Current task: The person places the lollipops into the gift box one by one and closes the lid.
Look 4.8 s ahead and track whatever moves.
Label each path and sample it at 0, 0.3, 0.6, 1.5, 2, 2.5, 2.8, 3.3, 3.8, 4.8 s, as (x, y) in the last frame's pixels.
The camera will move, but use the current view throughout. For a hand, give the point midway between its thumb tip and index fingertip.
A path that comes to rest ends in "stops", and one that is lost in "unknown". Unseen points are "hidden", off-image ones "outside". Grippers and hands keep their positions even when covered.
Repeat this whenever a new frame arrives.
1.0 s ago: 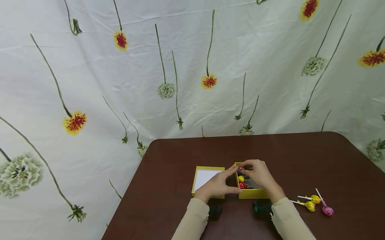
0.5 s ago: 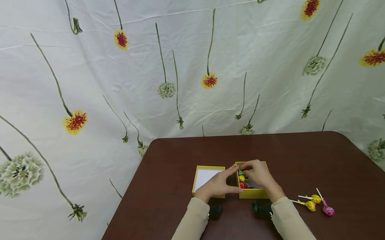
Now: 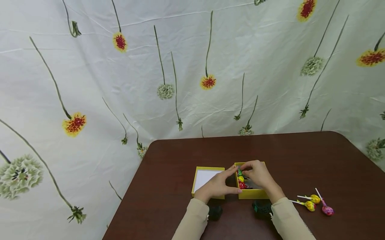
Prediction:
yellow lollipop: (314, 199) (314, 199) (314, 199) (314, 199) (312, 198) (312, 198) (312, 197) (310, 192) (306, 186) (292, 177)
right hand: (234, 171) (240, 167) (252, 165) (298, 185) (300, 194) (302, 196) (302, 195) (300, 190) (296, 186) (283, 175)

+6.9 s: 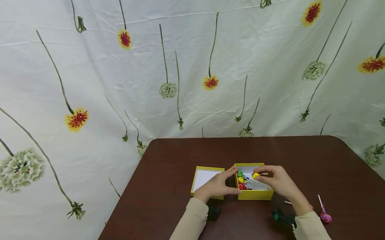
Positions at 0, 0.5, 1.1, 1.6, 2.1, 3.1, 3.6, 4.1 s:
yellow lollipop: (256, 176) (252, 180) (249, 181) (247, 181) (247, 183) (248, 184) stops
right hand: (246, 174) (241, 179) (239, 180) (238, 181) (237, 183) (239, 180) (260, 172) (282, 182)

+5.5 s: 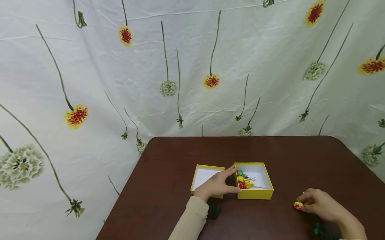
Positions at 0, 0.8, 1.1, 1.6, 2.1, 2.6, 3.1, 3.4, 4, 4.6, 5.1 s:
yellow lollipop with red top: (299, 205) (293, 202) (292, 202) (291, 198) (286, 186) (275, 178) (261, 175) (254, 176) (249, 181) stops
right hand: (290, 204) (282, 201) (280, 201) (279, 197) (275, 186) (264, 178) (251, 174) (245, 175) (240, 181) stops

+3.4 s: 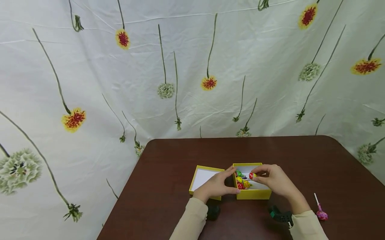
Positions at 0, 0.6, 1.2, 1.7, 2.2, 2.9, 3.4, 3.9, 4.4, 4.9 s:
yellow lollipop with red top: (253, 176) (247, 181) (245, 184) stops
right hand: (244, 176) (238, 181) (237, 184) (237, 184) (239, 182) (271, 182) (297, 199) (306, 211) stops

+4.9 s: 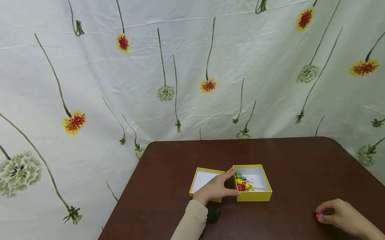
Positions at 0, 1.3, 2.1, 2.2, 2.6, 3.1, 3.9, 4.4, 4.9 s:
pink lollipop: (320, 217) (284, 184) (261, 169) (258, 169) (249, 171) (247, 175) (247, 177) stops
right hand: (305, 215) (272, 184) (250, 168) (247, 167) (239, 169) (236, 173) (237, 177) stops

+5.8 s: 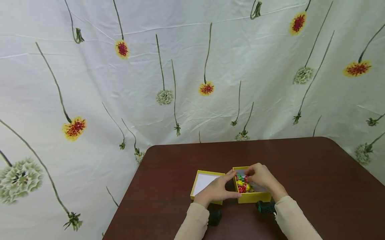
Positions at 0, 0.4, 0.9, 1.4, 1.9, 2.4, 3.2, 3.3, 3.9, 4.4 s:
yellow gift box lid: (208, 187) (208, 187) (208, 187) (208, 187) (207, 187) (207, 186) (217, 164) (221, 160) (238, 153) (246, 164)
left hand: (231, 181) (221, 175) (197, 182) (190, 188) (192, 192) (191, 192) (199, 165) (202, 163) (213, 157) (225, 166)
right hand: (237, 177) (227, 171) (212, 193) (211, 199) (212, 198) (211, 198) (224, 164) (230, 158) (246, 151) (251, 165)

